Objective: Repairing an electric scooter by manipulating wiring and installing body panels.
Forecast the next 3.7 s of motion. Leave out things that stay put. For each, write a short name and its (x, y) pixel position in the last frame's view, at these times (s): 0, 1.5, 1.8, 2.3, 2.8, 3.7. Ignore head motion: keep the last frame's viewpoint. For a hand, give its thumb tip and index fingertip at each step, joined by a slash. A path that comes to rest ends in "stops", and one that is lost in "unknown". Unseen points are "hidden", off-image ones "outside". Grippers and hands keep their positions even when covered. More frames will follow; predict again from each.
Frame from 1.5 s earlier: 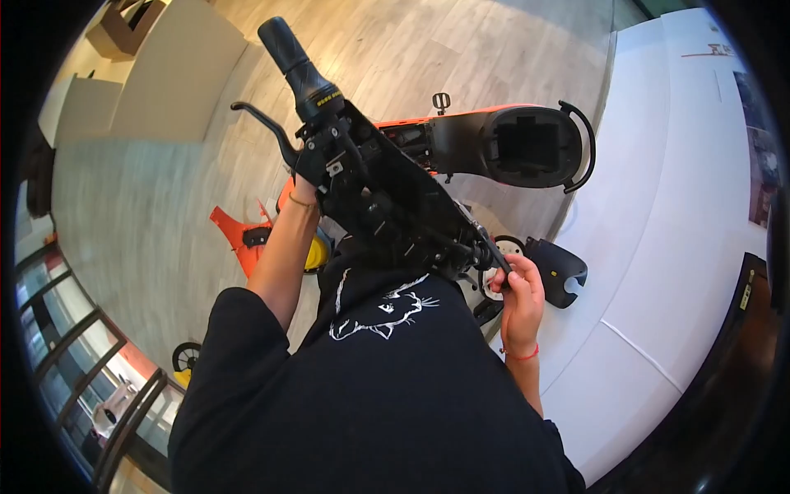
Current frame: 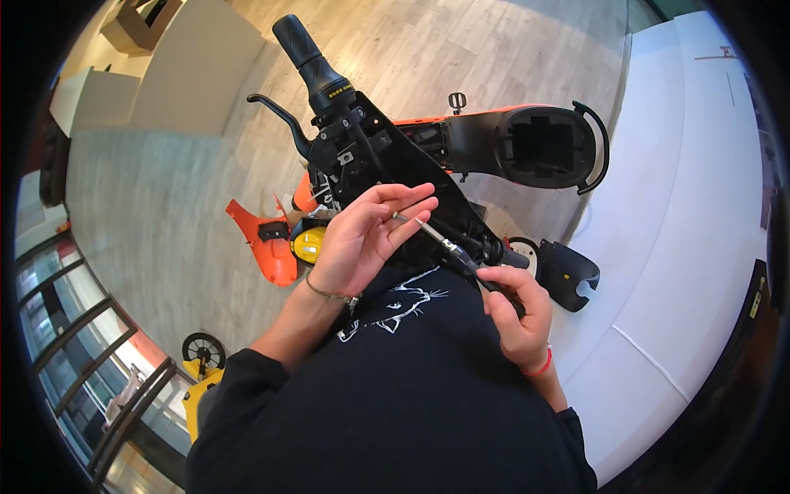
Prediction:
black-handled socket screwdriver: (459, 256) (455, 253) (456, 243) (463, 207) (455, 174) (436, 151)
small silver screw: (397, 215) (401, 206) (409, 193) (421, 171) (413, 146) (390, 139)
left hand: (391, 204)/(411, 188) (393, 193)/(404, 195) (404, 188)/(415, 190) (409, 162)/(441, 156) (403, 141)/(425, 130) (400, 145)/(416, 123)
right hand: (495, 294)/(484, 274) (480, 290)/(472, 268) (489, 271)/(474, 251) (500, 242)/(486, 223) (479, 189)/(468, 176) (458, 155)/(449, 147)

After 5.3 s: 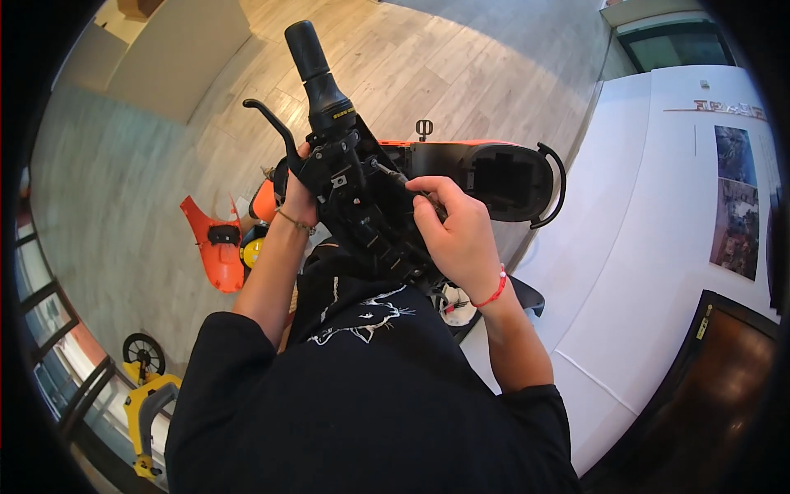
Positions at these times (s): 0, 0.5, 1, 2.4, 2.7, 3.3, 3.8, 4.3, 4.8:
black-handled socket screwdriver: (415, 188) (406, 192) (405, 205) (402, 211) (401, 213) (410, 197) (411, 171) (406, 164) (405, 165)
right hand: (422, 201)/(418, 190) (419, 210)/(415, 195) (419, 239)/(410, 207) (418, 251)/(406, 218) (418, 251)/(406, 219) (437, 228)/(429, 204) (438, 185)/(439, 177) (434, 179)/(435, 162) (439, 173)/(429, 144)

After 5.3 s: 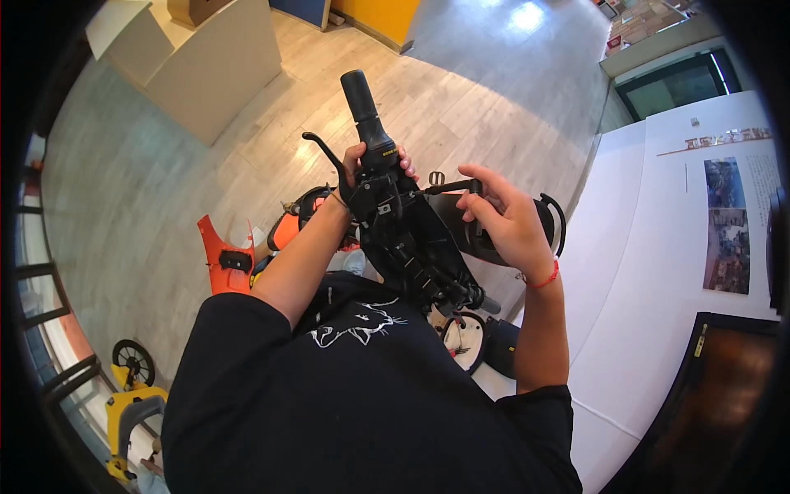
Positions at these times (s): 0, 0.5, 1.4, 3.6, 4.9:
right hand: (469, 198)/(463, 174) (485, 163)/(483, 164) (477, 190)/(466, 187) (485, 202)/(474, 192) (477, 206)/(468, 192)

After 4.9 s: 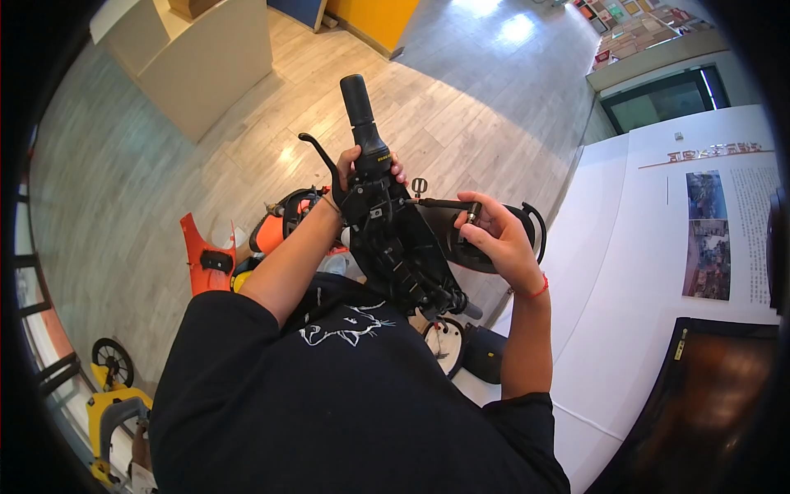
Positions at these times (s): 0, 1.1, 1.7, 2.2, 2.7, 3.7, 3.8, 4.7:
right hand: (467, 214)/(458, 200) (482, 206)/(474, 249) (477, 222)/(470, 205) (482, 192)/(468, 198) (484, 209)/(466, 208) (494, 207)/(479, 202) (488, 209)/(471, 203) (489, 208)/(468, 200)

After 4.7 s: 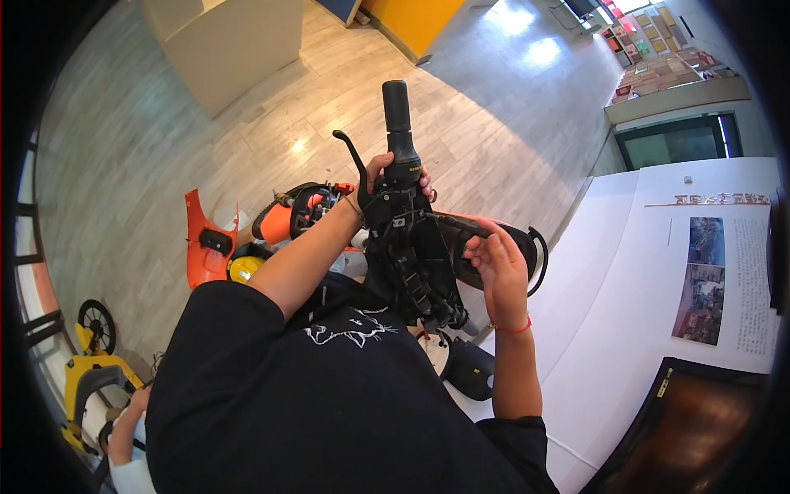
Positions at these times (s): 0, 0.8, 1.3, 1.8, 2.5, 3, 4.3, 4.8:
black-handled socket screwdriver: (464, 225) (460, 226) (462, 223) (454, 219) (457, 223) (443, 224) (463, 222) (463, 225)
left hand: (387, 150)/(424, 174) (386, 148)/(422, 173) (382, 151)/(418, 175) (371, 147)/(403, 172) (375, 143)/(408, 167) (370, 150)/(403, 175) (380, 148)/(420, 170) (380, 147)/(419, 169)
right hand: (508, 231)/(488, 220) (487, 240)/(479, 231) (498, 231)/(481, 220) (479, 225)/(458, 219) (461, 237)/(462, 222) (473, 229)/(454, 225) (507, 223)/(484, 217) (494, 224)/(480, 218)

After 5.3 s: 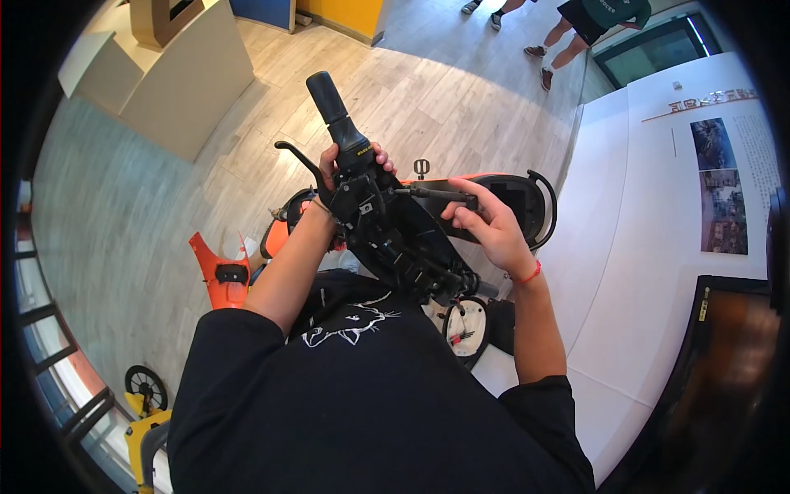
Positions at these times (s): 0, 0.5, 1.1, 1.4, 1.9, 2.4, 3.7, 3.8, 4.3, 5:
black-handled socket screwdriver: (438, 195) (434, 193) (435, 194) (433, 197) (538, 218) (486, 363) (458, 347) (456, 346) (443, 335) (441, 327)
right hand: (464, 209)/(450, 183) (463, 226)/(446, 183) (452, 184)/(455, 195) (463, 177)/(449, 198) (565, 233)/(562, 229) (484, 366)/(479, 367) (456, 342)/(456, 344) (453, 342)/(453, 346) (442, 341)/(448, 339) (442, 335)/(445, 332)

